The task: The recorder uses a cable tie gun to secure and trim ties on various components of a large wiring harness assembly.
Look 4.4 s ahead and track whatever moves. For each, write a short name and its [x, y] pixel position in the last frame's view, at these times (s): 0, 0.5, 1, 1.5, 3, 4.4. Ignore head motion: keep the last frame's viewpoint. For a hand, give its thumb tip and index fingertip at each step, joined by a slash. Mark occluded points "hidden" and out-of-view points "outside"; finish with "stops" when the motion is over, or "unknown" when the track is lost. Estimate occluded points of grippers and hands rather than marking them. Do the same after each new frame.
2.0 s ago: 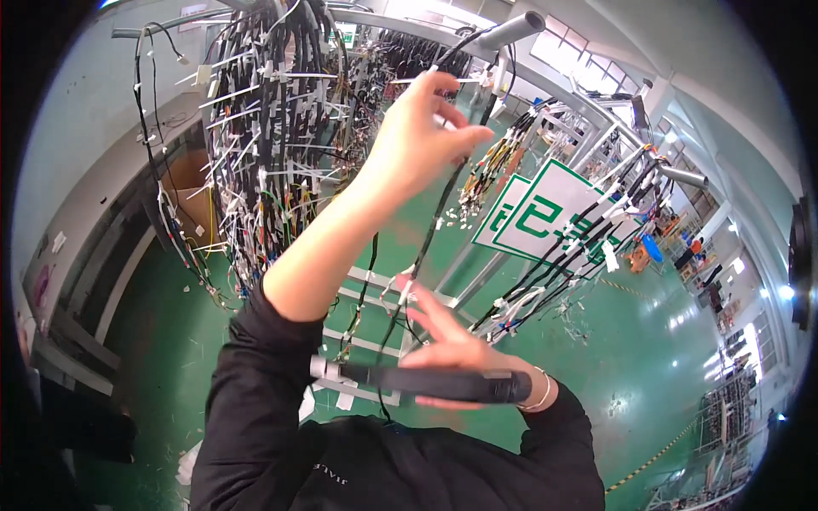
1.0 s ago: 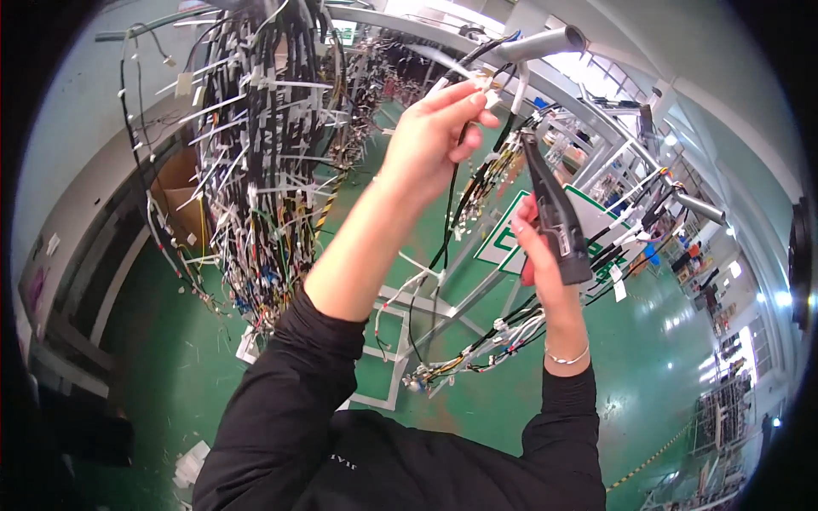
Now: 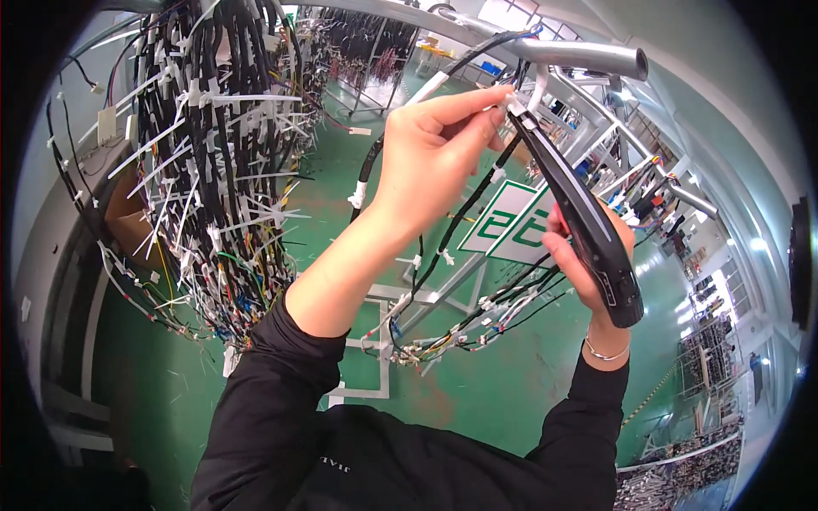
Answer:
black and red cable tie gun: [585, 224] [508, 328] [502, 348] [469, 358] [504, 264] [205, 353]
black wiring harness with white ties: [492, 176] [431, 266] [407, 292] [384, 297] [466, 166] [41, 184]
left hand: [501, 116]/[507, 92] [403, 274]/[394, 261] [416, 286]/[403, 267] [351, 308]/[345, 293] [432, 95]/[424, 92] [98, 111]/[105, 91]
right hand: [545, 239]/[557, 212] [495, 318]/[511, 295] [473, 354]/[482, 333] [449, 364]/[448, 344] [461, 286]/[480, 224] [187, 349]/[180, 321]

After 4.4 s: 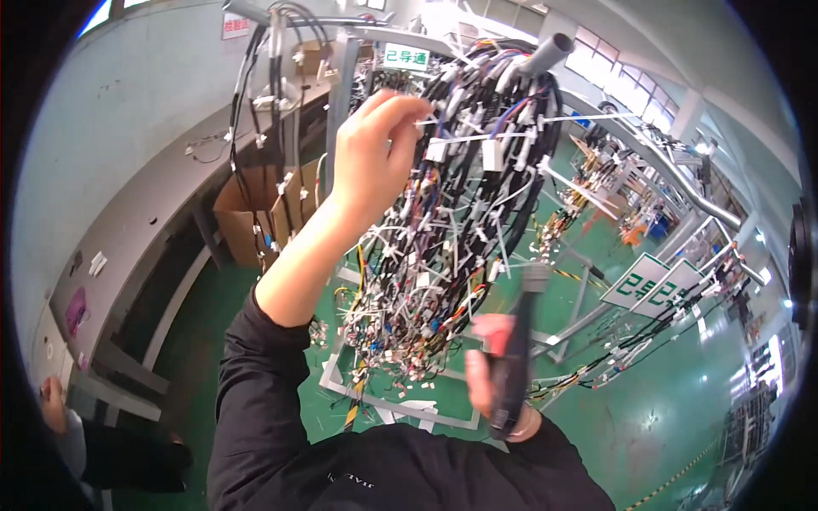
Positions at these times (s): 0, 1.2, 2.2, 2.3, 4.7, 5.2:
black and red cable tie gun: [514, 358] [623, 62] [630, 12] outside hidden hidden
black wiring harness with white ties: hidden [449, 79] [505, 55] [509, 19] [734, 242] [719, 207]
left hand: [406, 114]/[425, 100] outside [466, 81]/[449, 73] [478, 45]/[460, 42] [577, 260]/[578, 227] [535, 255]/[526, 236]
right hand: [482, 356]/[488, 332] [604, 67]/[571, 48] [639, 20]/[596, 13] [690, 1]/outside unknown

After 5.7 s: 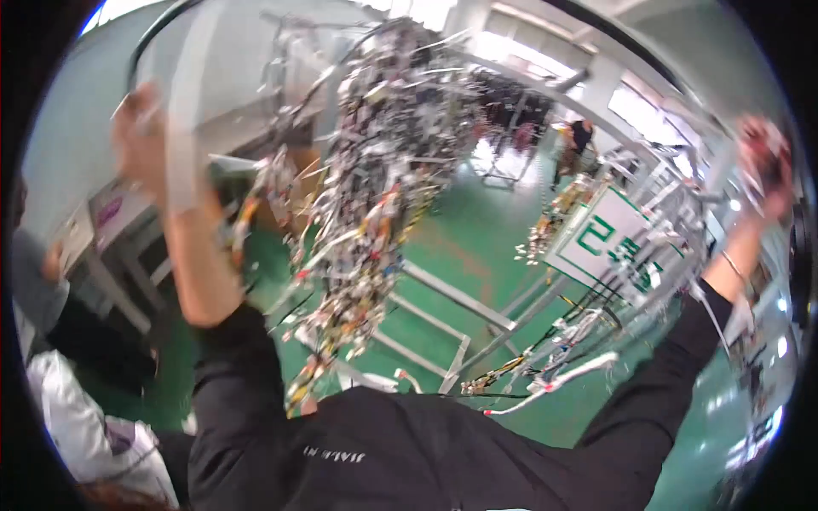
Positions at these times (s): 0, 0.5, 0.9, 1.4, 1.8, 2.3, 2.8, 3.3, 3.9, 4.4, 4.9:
black and red cable tie gun: [764, 166] [610, 68] [608, 69] [610, 66] [627, 119] [646, 236] [609, 217] [613, 211] [586, 263] [538, 271] [541, 279]
black wiring harness with white ties: [575, 15] [497, 137] [509, 144] [507, 153] [540, 163] [528, 188] [524, 177] [520, 182] [498, 214] [455, 258] [464, 270]
left hand: [161, 100]/[151, 94] [236, 264]/[239, 269] [497, 179]/[485, 151] [593, 93]/[589, 89] [568, 186]/[567, 153] [528, 189]/[531, 176] [526, 180]/[532, 166] [526, 181]/[527, 166] [511, 211]/[508, 203] [471, 223]/[481, 226] [481, 240]/[491, 250]

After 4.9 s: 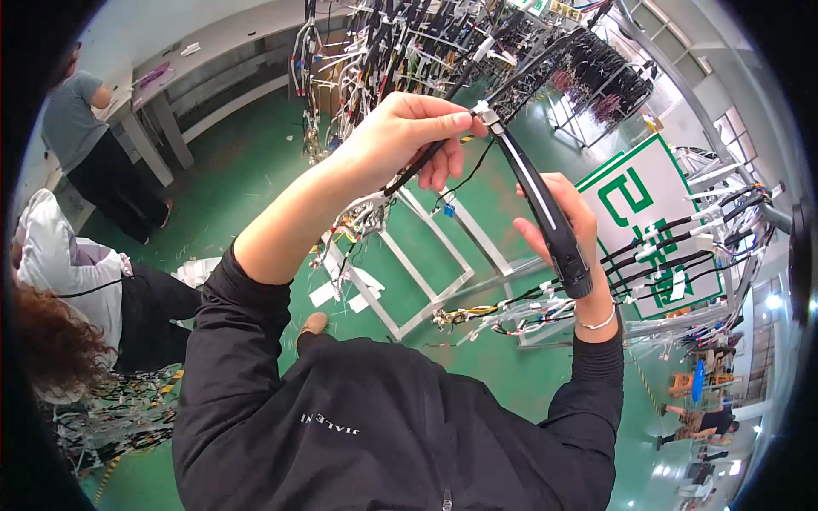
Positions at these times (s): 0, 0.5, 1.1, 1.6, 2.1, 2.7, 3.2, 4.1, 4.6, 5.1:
black and red cable tie gun: [543, 211] [549, 224] [692, 147] [676, 129] [670, 129] [597, 227] [548, 247] [523, 248] [524, 254] [524, 264]
black wiring harness with white ties: [435, 147] [463, 141] [544, 93] [567, 55] [567, 53] [496, 124] [500, 155] [507, 138] [510, 150] [508, 149]
left hand: [466, 116]/[482, 138] [479, 118]/[494, 135] [601, 53]/[589, 27] [595, 38]/[593, 36] [592, 38]/[586, 33] [512, 138]/[503, 104] [497, 146]/[513, 148] [473, 169]/[485, 160] [480, 177]/[494, 161] [490, 190]/[502, 169]
right hand: [520, 218]/[529, 182] [549, 218]/[563, 208] [671, 151]/[693, 124] [648, 140]/[661, 111] [644, 133]/[656, 113] [598, 227]/[615, 199] [529, 246]/[542, 226] [496, 260]/[506, 235] [494, 271]/[502, 241] [495, 270]/[509, 251]

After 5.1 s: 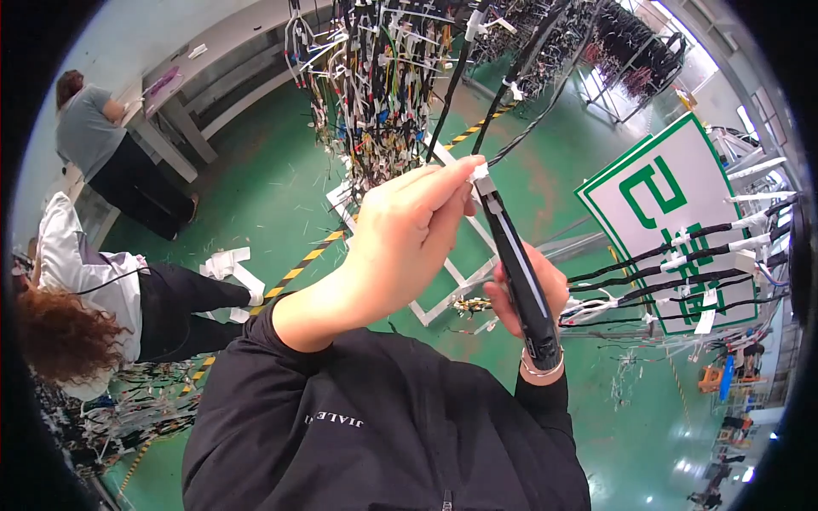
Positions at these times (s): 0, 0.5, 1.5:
black and red cable tie gun: [520, 275] [588, 337] [425, 296]
black wiring harness with white ties: [483, 141] [490, 154] [394, 181]
left hand: [462, 194]/[478, 167] [411, 167]/[414, 144] [343, 247]/[351, 224]
right hand: [485, 282]/[502, 259] [556, 300]/[591, 286] [411, 305]/[407, 273]

